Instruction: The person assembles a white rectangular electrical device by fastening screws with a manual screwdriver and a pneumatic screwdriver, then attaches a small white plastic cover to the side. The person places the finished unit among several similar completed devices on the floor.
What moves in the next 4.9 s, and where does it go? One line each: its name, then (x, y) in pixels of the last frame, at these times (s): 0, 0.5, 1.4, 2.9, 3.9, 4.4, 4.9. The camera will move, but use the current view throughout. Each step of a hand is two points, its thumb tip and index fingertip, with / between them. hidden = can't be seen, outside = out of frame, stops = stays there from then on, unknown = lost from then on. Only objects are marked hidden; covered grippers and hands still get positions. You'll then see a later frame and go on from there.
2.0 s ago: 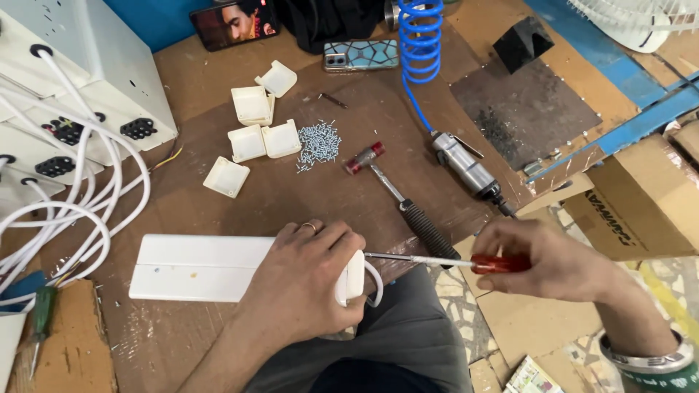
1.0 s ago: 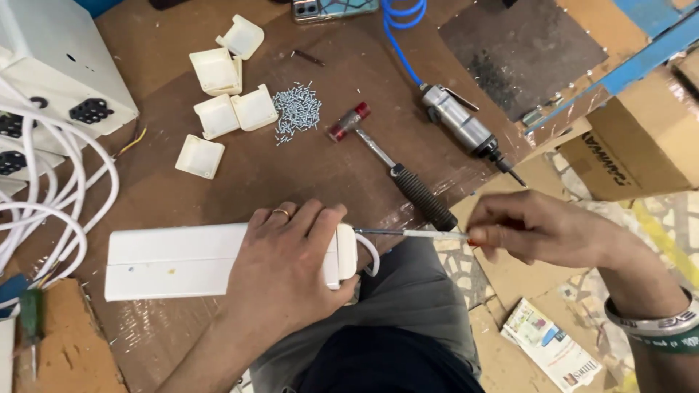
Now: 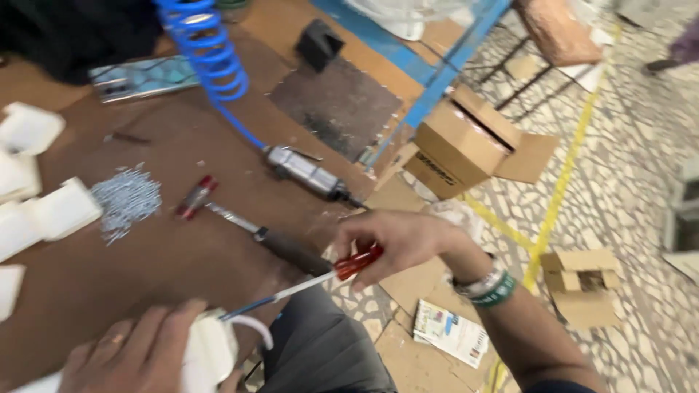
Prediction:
white rectangular electrical device: (120, 377) outside outside outside outside outside outside
red-handled screwdriver: (315, 282) (324, 246) (293, 233) (283, 244) (275, 244) stops
left hand: (218, 374)/(190, 299) (224, 348)/(186, 299) (204, 339)/(152, 279) (193, 349)/(144, 289) (189, 353)/(142, 296) (189, 353)/(145, 297) (189, 351)/(145, 304)
right hand: (358, 290)/(348, 264) (354, 248)/(339, 232) (323, 240)/(314, 227) (302, 243)/(302, 248) (301, 252)/(286, 228) (304, 257)/(298, 240) (304, 252)/(301, 230)

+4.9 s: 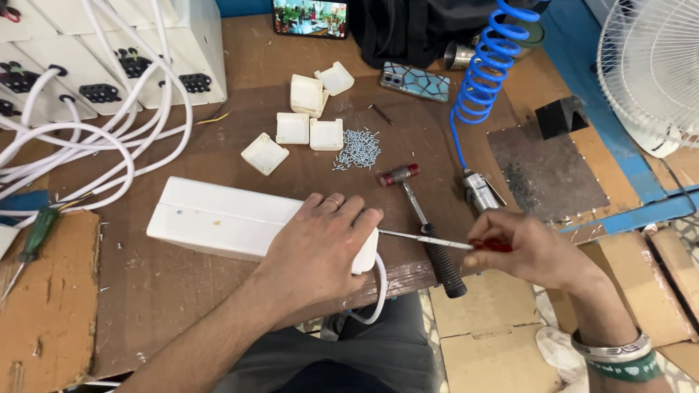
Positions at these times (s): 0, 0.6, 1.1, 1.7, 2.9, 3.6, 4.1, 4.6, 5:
white rectangular electrical device: (259, 224) (258, 226) (270, 229) (269, 237) (287, 247) (275, 236) (262, 240) stops
red-handled screwdriver: (451, 243) (450, 237) (473, 257) (380, 224) (384, 268) (404, 277) (358, 167) (337, 155) (372, 231)
left hand: (362, 270)/(367, 218) (361, 271)/(368, 215) (318, 276)/(329, 196) (306, 272)/(293, 195) (233, 201)/(216, 196) (175, 190)/(175, 195) (277, 198)/(275, 190) (278, 196)/(272, 188) (318, 246)/(318, 227)
right hand: (469, 267)/(476, 250) (467, 257)/(462, 236) (481, 274)/(475, 269) (352, 287)/(364, 219) (362, 255)/(364, 266) (378, 284)/(376, 282) (352, 186)/(360, 186) (340, 172)/(346, 170) (354, 238)/(352, 246)

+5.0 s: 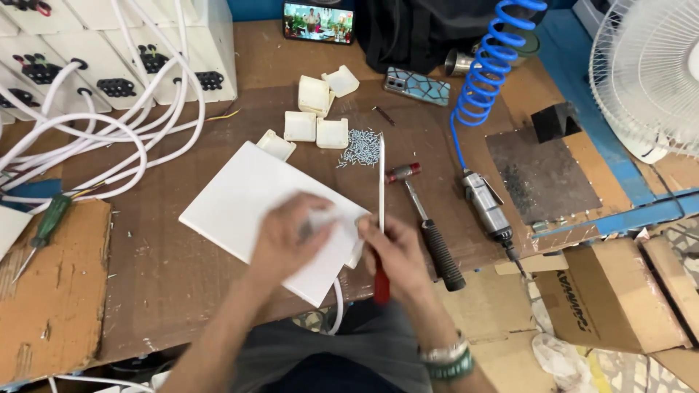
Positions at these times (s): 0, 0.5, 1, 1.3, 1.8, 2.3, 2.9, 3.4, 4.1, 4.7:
red-handled screwdriver: (381, 218) (385, 284) (349, 314) (353, 300) (359, 302) (366, 300) (368, 303) (374, 313) (430, 291) (423, 313)
small silver screw: hidden (368, 271) (303, 229) (304, 228) (307, 237) (312, 235) (312, 239) (318, 240) (382, 219) (356, 272)
left hand: (331, 230)/(331, 212) (362, 282)/(365, 271) (296, 231)/(305, 227) (292, 229)/(304, 230) (301, 236)/(311, 233) (306, 233)/(315, 234) (304, 236)/(313, 235) (311, 239)/(321, 238) (351, 270)/(361, 230) (336, 266)/(365, 235)
right hand: (365, 224)/(362, 233) (373, 276)/(372, 295) (365, 351)/(346, 344) (369, 342)/(355, 330) (376, 344)/(362, 330) (378, 340)/(380, 322) (380, 340)/(380, 325) (398, 333)/(375, 345) (438, 326)/(437, 307) (445, 343)/(443, 321)

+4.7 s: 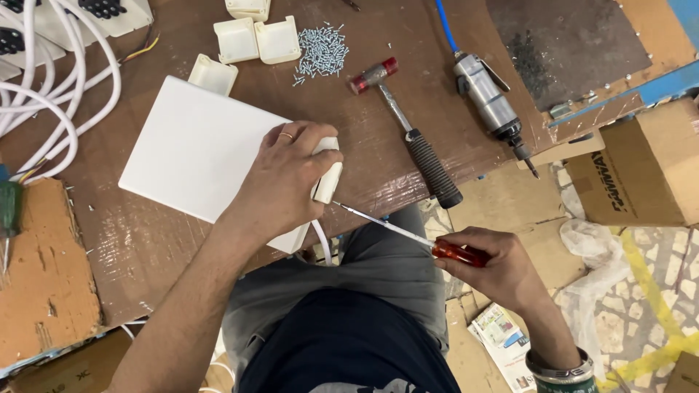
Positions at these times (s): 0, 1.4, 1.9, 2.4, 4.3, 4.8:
white rectangular electrical device: (227, 162) (228, 162) (227, 162) (224, 162) (234, 174) (241, 150)
red-handled screwdriver: (415, 237) (410, 229) (406, 229) (404, 231) (388, 233) (414, 225)
left hand: (309, 201)/(336, 161) (307, 203)/(338, 161) (309, 207)/(338, 162) (314, 213)/(339, 162) (218, 145)/(171, 136) (210, 108)/(139, 88)
right hand: (440, 266)/(437, 242) (436, 251)/(432, 230) (428, 251)/(427, 234) (423, 260)/(428, 235) (411, 256)/(410, 242) (433, 249)/(434, 235)

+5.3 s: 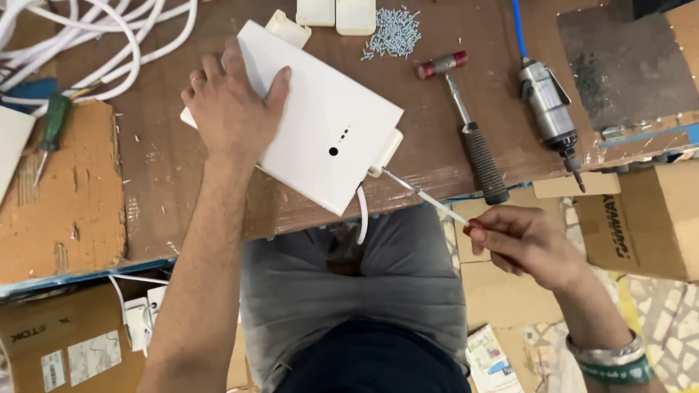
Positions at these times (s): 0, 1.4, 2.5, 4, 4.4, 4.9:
white rectangular electrical device: (295, 117) (296, 123) (294, 122) (272, 112) (224, 92) (202, 102)
red-handled screwdriver: (453, 215) (452, 211) (461, 210) (422, 76) (375, 126) (347, 191)
left hand: (285, 72)/(230, 45) (287, 76)/(229, 48) (285, 76)/(230, 51) (231, 69)/(163, 51) (136, 76)/(73, 50) (26, 50)/(82, 26)
right hand: (477, 235)/(472, 233) (478, 235)/(480, 235) (481, 235)/(482, 223) (348, 143)/(388, 150) (304, 142)/(345, 136) (293, 182)/(333, 175)

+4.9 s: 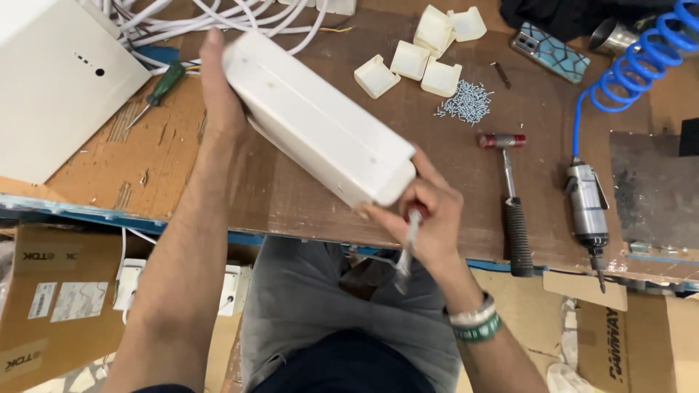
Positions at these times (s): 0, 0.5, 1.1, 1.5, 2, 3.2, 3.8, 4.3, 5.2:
white rectangular electrical device: (317, 120) (307, 95) (305, 93) (304, 93) (304, 89) (297, 84) stops
red-handled screwdriver: (412, 233) (404, 147) (446, 240) (438, 236) (432, 225) (431, 218) stops
left hand: (207, 42)/(241, 34) (344, 59)/(342, 29) (394, 133)/(391, 109) (385, 137)/(389, 109) (400, 108)/(387, 109) (396, 108)/(384, 111) (395, 109)/(383, 108) (395, 108)/(383, 110) (397, 101)/(383, 106)
right hand: (366, 209)/(404, 215) (357, 175)/(400, 178) (455, 272)/(468, 248) (452, 268)/(462, 245) (445, 251)/(454, 233) (448, 244)/(455, 234) (451, 234)/(450, 243) (449, 226)/(446, 251) (441, 240)/(439, 232)

